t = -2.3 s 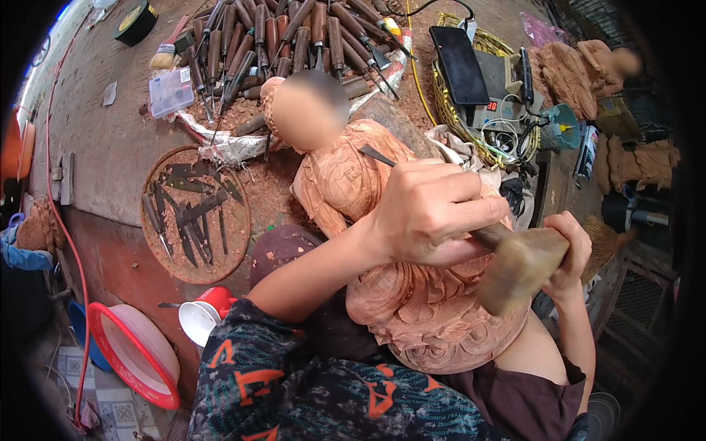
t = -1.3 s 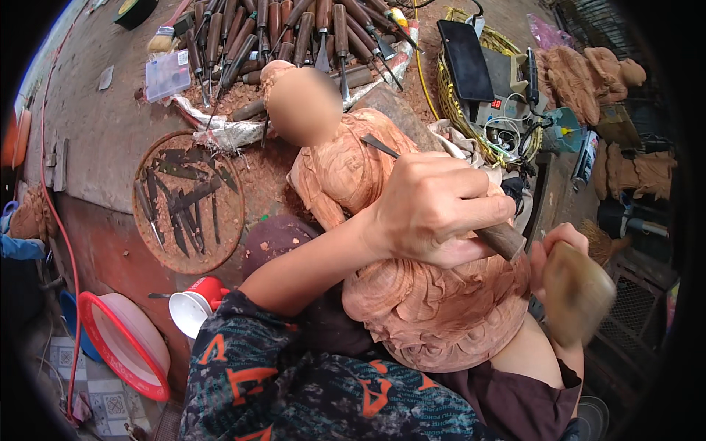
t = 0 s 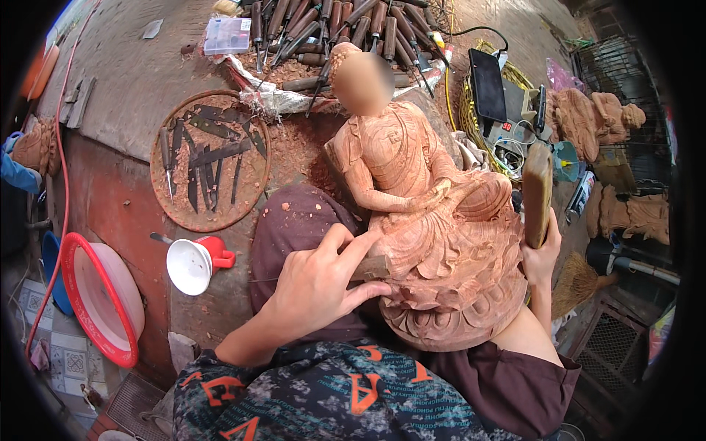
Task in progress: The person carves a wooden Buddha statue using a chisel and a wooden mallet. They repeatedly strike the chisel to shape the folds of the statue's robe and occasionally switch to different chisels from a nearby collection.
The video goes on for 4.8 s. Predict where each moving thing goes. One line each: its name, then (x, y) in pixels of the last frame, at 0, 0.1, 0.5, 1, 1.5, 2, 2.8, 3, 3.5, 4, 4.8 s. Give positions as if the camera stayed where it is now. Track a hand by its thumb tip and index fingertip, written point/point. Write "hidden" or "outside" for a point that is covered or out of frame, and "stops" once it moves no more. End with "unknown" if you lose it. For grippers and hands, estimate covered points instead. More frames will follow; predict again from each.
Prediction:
flat wooden mallet with holes: (537, 198) (543, 195) (521, 198) hidden hidden hidden hidden hidden hidden hidden hidden
dark-handled chisel with flared blade: (347, 271) (350, 275) (361, 279) (359, 279) (378, 288) (380, 280) hidden hidden hidden hidden hidden
left hand: (379, 288)/(372, 237) (382, 291)/(375, 234) (375, 290)/(377, 230) (377, 282)/(369, 225) (395, 284)/(389, 234) (406, 284)/(393, 228) (282, 41)/(289, 15) (301, 52)/(311, 27) (330, 34)/(331, 28) (341, 37)/(332, 29) (338, 30)/(326, 23)
right hand: (523, 232)/(535, 210) (520, 225)/(530, 208) (511, 226)/(518, 221) (530, 235)/(504, 229) (509, 220)/(486, 216) (518, 232)/(501, 228) unknown

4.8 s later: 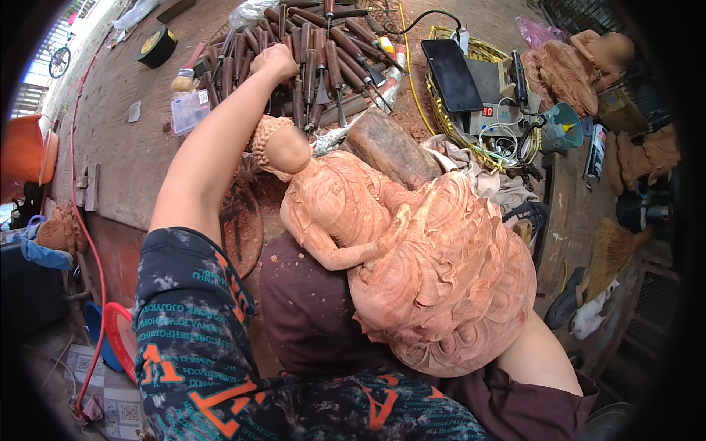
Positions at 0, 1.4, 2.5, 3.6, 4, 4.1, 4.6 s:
flat wooden mallet with holes: hidden hidden (623, 232) (614, 200) (599, 193) (641, 182) (506, 292)
reddish-brown-handled chisel: hidden (270, 39) (400, 213) (377, 219) (415, 237) (387, 254) (306, 313)
left hand: (291, 69)/(278, 66) (274, 44)/(275, 37) (487, 242)/(472, 182) (460, 234)/(417, 191) (451, 239)/(451, 207) (461, 281)/(470, 253) (337, 330)/(317, 302)

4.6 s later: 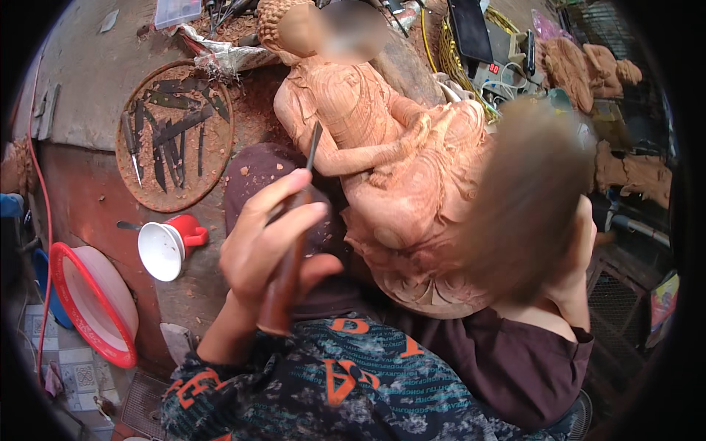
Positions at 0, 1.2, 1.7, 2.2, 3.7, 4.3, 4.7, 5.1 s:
flat wooden mallet with holes: (527, 209) (436, 305) (434, 317) (416, 305) (520, 198) (589, 125) (583, 129) (599, 171)
reddish-brown-handled chisel: (296, 226) (271, 203) (279, 215) (285, 211) (389, 143) (423, 87) (436, 114) (429, 121)
left hand: (336, 249)/(312, 210) (270, 207)/(273, 191) (293, 214)/(302, 204) (304, 205)/(313, 188) (451, 194)/(466, 165) (506, 110)/(492, 64) (519, 140)/(513, 100) (519, 154)/(521, 98)
right hand: (502, 220)/(527, 166) (418, 298)/(351, 310) (432, 279)/(385, 317) (457, 255)/(425, 263) (516, 180)/(542, 161) (534, 152)/(557, 139) (540, 158)/(560, 143) (551, 162)/(568, 152)

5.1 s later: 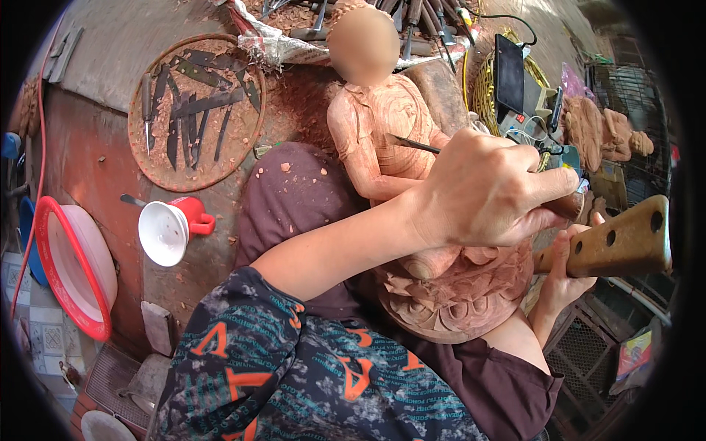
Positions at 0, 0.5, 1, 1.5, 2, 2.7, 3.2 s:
flat wooden mallet with holes: (601, 247) (605, 274) (580, 204) (607, 251) (604, 263) (600, 292) (585, 256)
reddish-brown-handled chisel: (480, 173) (471, 179) (469, 163) (475, 177) (481, 191) (468, 186) (466, 186)
left hand: (545, 222)/(562, 178) (537, 227)/(546, 180) (534, 201)/(548, 156) (531, 226)/(558, 181) (550, 247)/(557, 214) (534, 245)/(551, 205) (528, 243)/(541, 204)
right hand: (564, 229)/(580, 225) (572, 238)/(603, 228) (554, 226)/(578, 207) (561, 232)/(580, 224) (553, 245)/(598, 226) (560, 241)/(594, 235) (558, 239)/(586, 222)

